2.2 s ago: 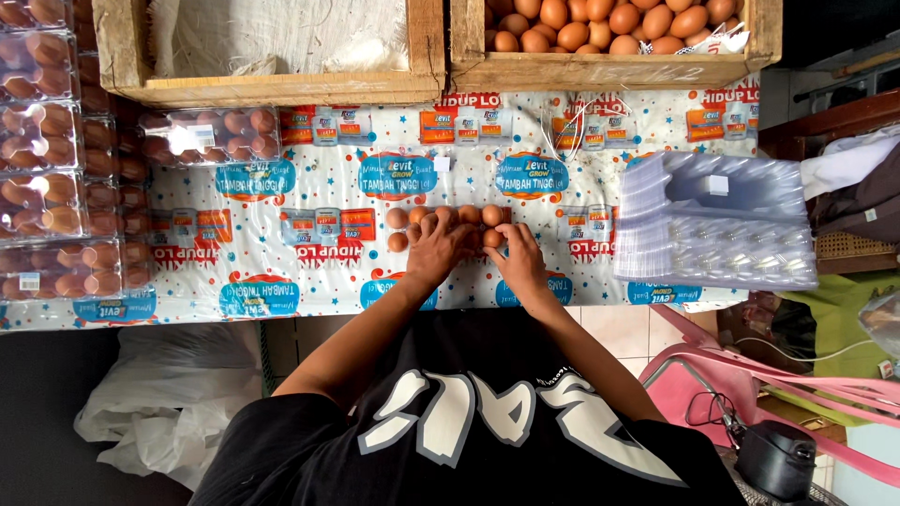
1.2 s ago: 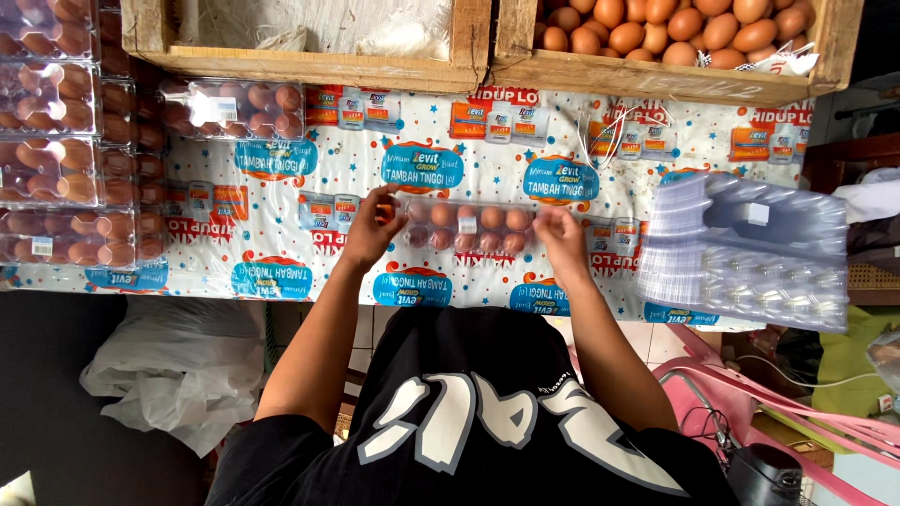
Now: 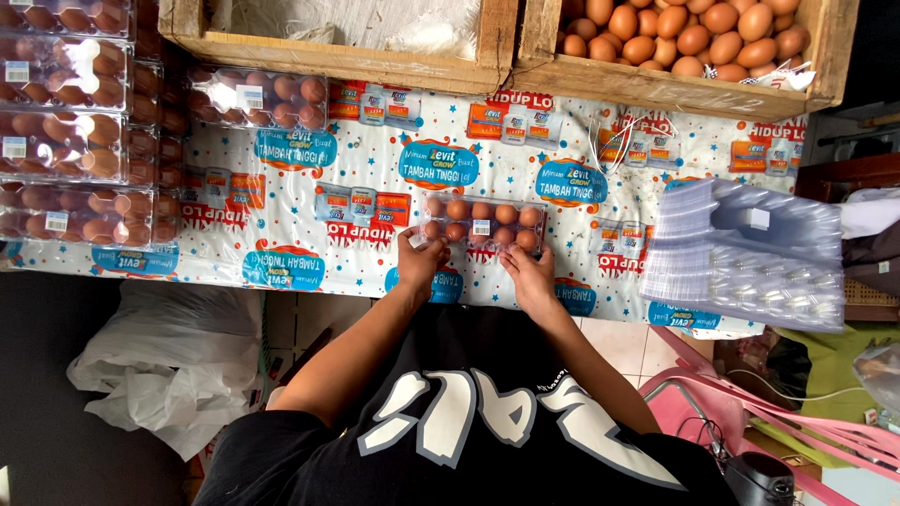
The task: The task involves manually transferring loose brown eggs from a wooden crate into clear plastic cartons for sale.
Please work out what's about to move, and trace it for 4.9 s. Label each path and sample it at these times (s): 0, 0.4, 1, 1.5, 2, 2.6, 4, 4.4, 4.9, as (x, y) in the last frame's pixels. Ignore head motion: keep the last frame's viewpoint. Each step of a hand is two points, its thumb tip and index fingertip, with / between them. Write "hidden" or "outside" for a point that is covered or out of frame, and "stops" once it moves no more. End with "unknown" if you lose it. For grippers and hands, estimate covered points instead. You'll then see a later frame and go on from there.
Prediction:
clear plastic egg carton: (482, 226) (482, 224) (463, 223) (394, 204) (260, 93) (247, 84) (237, 78) stops
left hand: (446, 239)/(420, 229) (456, 246)/(418, 233) (448, 241)/(399, 230) (338, 218)/(325, 218) (186, 106)/(179, 112) (194, 103)/(184, 108) (389, 206)/(394, 179) (626, 255)/(645, 241) (739, 275)/(717, 240)
right hand: (512, 244)/(534, 239) (498, 247)/(535, 243) (489, 242)/(514, 239) (428, 214)/(445, 214) (307, 101)/(329, 107) (271, 94)/(300, 96) (448, 224)/(445, 214) (744, 254)/(750, 243) (835, 279)/(840, 277)

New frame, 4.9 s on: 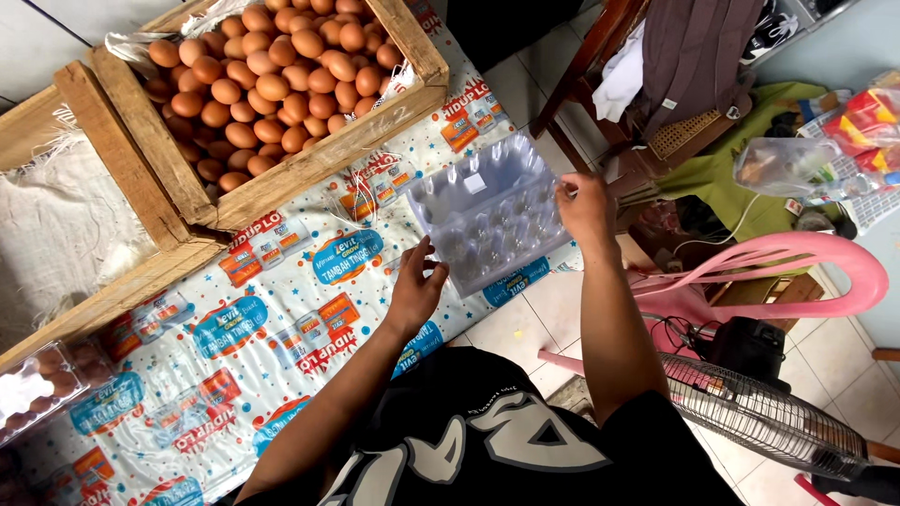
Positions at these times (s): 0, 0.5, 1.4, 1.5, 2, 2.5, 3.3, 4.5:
clear plastic egg carton: (491, 214) (491, 213) (401, 218) (353, 248) (318, 323) (310, 323) stops
left hand: (445, 264)/(428, 242) (446, 259)/(428, 240) (324, 271)/(314, 266) (268, 307)/(257, 303) (256, 380)/(247, 377) (235, 354)/(217, 342) (236, 152)/(221, 127) (212, 342)/(186, 328)
right hand: (555, 189)/(561, 182) (557, 186)/(560, 177) (489, 204)/(481, 180) (429, 244)/(418, 217) (362, 310)/(353, 295) (342, 298)/(343, 287) (304, 114)/(301, 97) (305, 152)/(302, 146)

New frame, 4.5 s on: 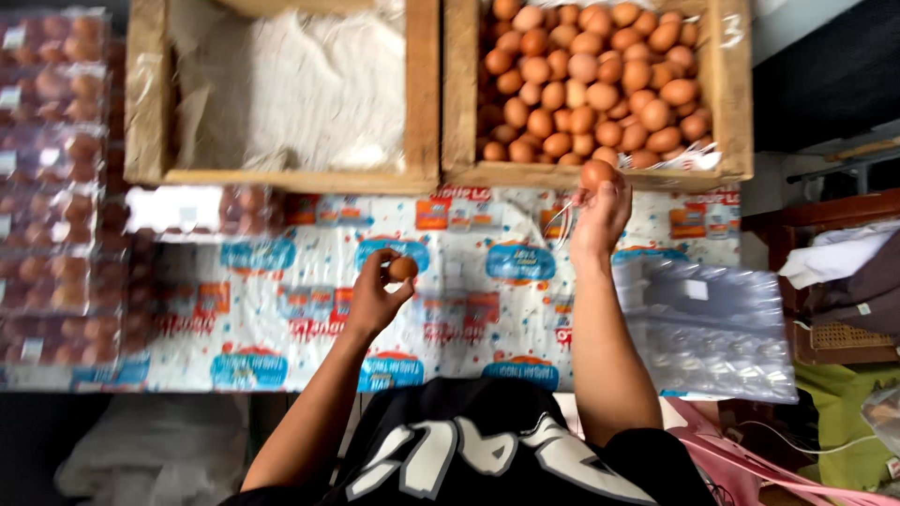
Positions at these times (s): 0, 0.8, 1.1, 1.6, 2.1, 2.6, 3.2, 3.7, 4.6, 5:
brown egg: (404, 267) (400, 323) (401, 321) (402, 321) (402, 319) (402, 318) (410, 314) stops
brown egg: (598, 176) (432, 320) (424, 322) (425, 319) (425, 317) (447, 319) (455, 313) stops
brown egg: hidden hidden hidden hidden hidden hidden hidden hidden (449, 229) (431, 310)
brown egg: hidden hidden hidden hidden hidden hidden hidden hidden (526, 258) (491, 313)
left hand: (413, 282)/(397, 254) (398, 336)/(407, 311) (398, 335)/(406, 309) (399, 334)/(407, 307) (397, 334)/(405, 308) (398, 332)/(407, 307) (429, 274)/(447, 253) (519, 122)/(532, 99) (461, 239)/(450, 214) (432, 329)/(433, 307)
right hand: (607, 182)/(605, 174) (429, 338)/(426, 312) (423, 334)/(417, 314) (427, 330)/(421, 311) (423, 328)/(421, 307) (447, 330)/(444, 309) (479, 273)/(473, 263) (570, 127)/(590, 103) (524, 258)/(526, 242) (486, 330)/(487, 302)

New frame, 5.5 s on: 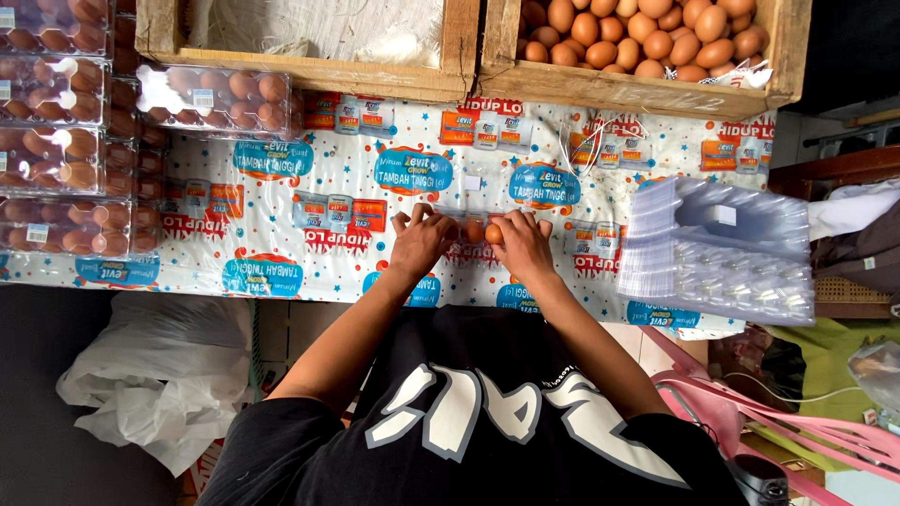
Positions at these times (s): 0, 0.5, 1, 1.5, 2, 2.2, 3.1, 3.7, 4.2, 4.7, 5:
brown egg: hidden hidden hidden (713, 24) (601, 157) (577, 204) (521, 232) stops
brown egg: hidden hidden hidden hidden outside (614, 32) (429, 252) stops
left hand: (447, 244)/(450, 230) (452, 247)/(455, 228) (495, 175)/(512, 166) (602, 51)/(627, 34) outside outside (434, 265)/(430, 242) (433, 267)/(424, 247) (423, 235)/(419, 218) (511, 121)/(525, 100) (547, 59)/(550, 45)
right hand: (493, 247)/(493, 223) (495, 254)/(497, 217) (631, 92)/(645, 82) (696, 31)/(731, 3) (592, 156)/(617, 139) (573, 206)/(589, 190) (522, 244)/(523, 219) (523, 246)/(526, 219) (538, 193)/(535, 176) (574, 46)/(587, 40) (567, 39)/(574, 46)

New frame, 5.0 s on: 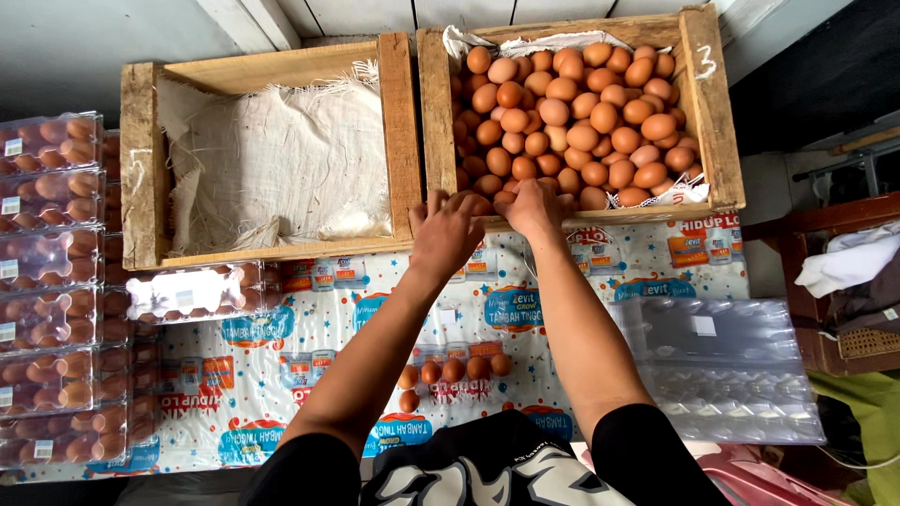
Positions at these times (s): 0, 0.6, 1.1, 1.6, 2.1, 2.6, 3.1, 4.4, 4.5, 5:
brown egg: hidden (486, 187) (400, 399) (429, 403) (429, 403) (431, 402) (431, 399) (445, 395) stops
brown egg: (505, 202) (528, 285) (485, 379) (506, 391) (504, 395) (503, 389) (503, 388) (541, 190) (535, 191) hidden
left hand: (478, 225)/(479, 211) (485, 200)/(477, 172) (416, 403)/(404, 372) (434, 409)/(426, 388) (436, 413)/(423, 395) (435, 417)/(424, 396) (436, 416)/(423, 389) (431, 333)/(441, 319) (447, 304)/(461, 293) (522, 139)/(523, 114)
right hand: (496, 197)/(506, 197) (534, 286)/(532, 269) (473, 389)/(482, 361) (497, 401)/(511, 377) (496, 405)/(508, 381) (498, 404)/(511, 381) (497, 404)/(511, 378) (532, 201)/(552, 183) (553, 179)/(566, 171) (587, 182)/(598, 155)

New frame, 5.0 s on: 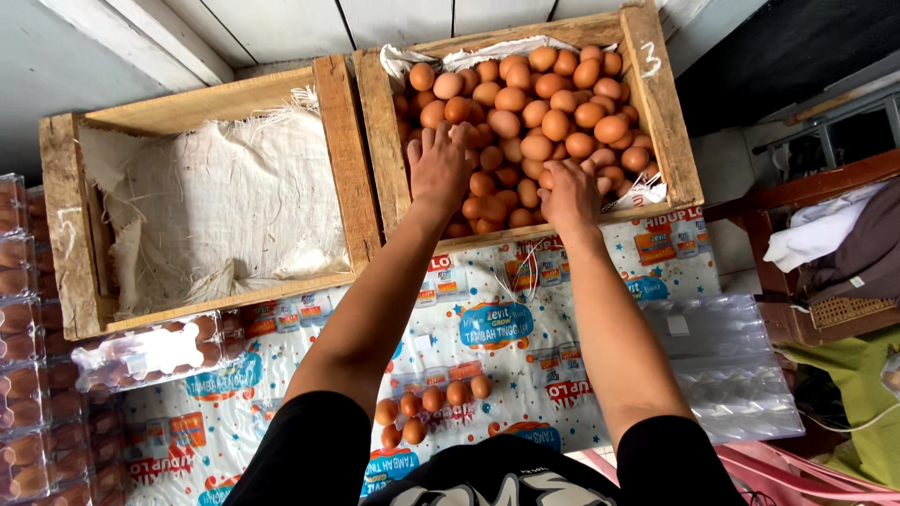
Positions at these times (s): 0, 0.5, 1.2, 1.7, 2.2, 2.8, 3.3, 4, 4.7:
brown egg: (458, 135) (464, 140) (414, 430) (429, 431) (429, 430) (443, 421) stops
brown egg: (550, 179) (567, 189) (453, 406) (453, 422) (455, 422) (458, 416) stops
brown egg: hidden hidden hidden hidden hidden (484, 176) (489, 159) (531, 351) (487, 411)
left hand: (465, 158)/(463, 133) (479, 156)/(464, 132) (426, 438)/(412, 410) (430, 440)/(426, 420) (434, 440)/(426, 419) (429, 359)/(433, 344) (454, 232)/(461, 206) (517, 166)/(504, 125) (466, 208)/(445, 174)
right hand: (539, 194)/(546, 165) (559, 195)/(579, 169) (450, 421)/(451, 395) (451, 434)/(448, 418) (453, 434)/(458, 419) (487, 258)/(486, 247) (480, 167)/(493, 146) (529, 363)/(540, 338) (483, 418)/(487, 398)

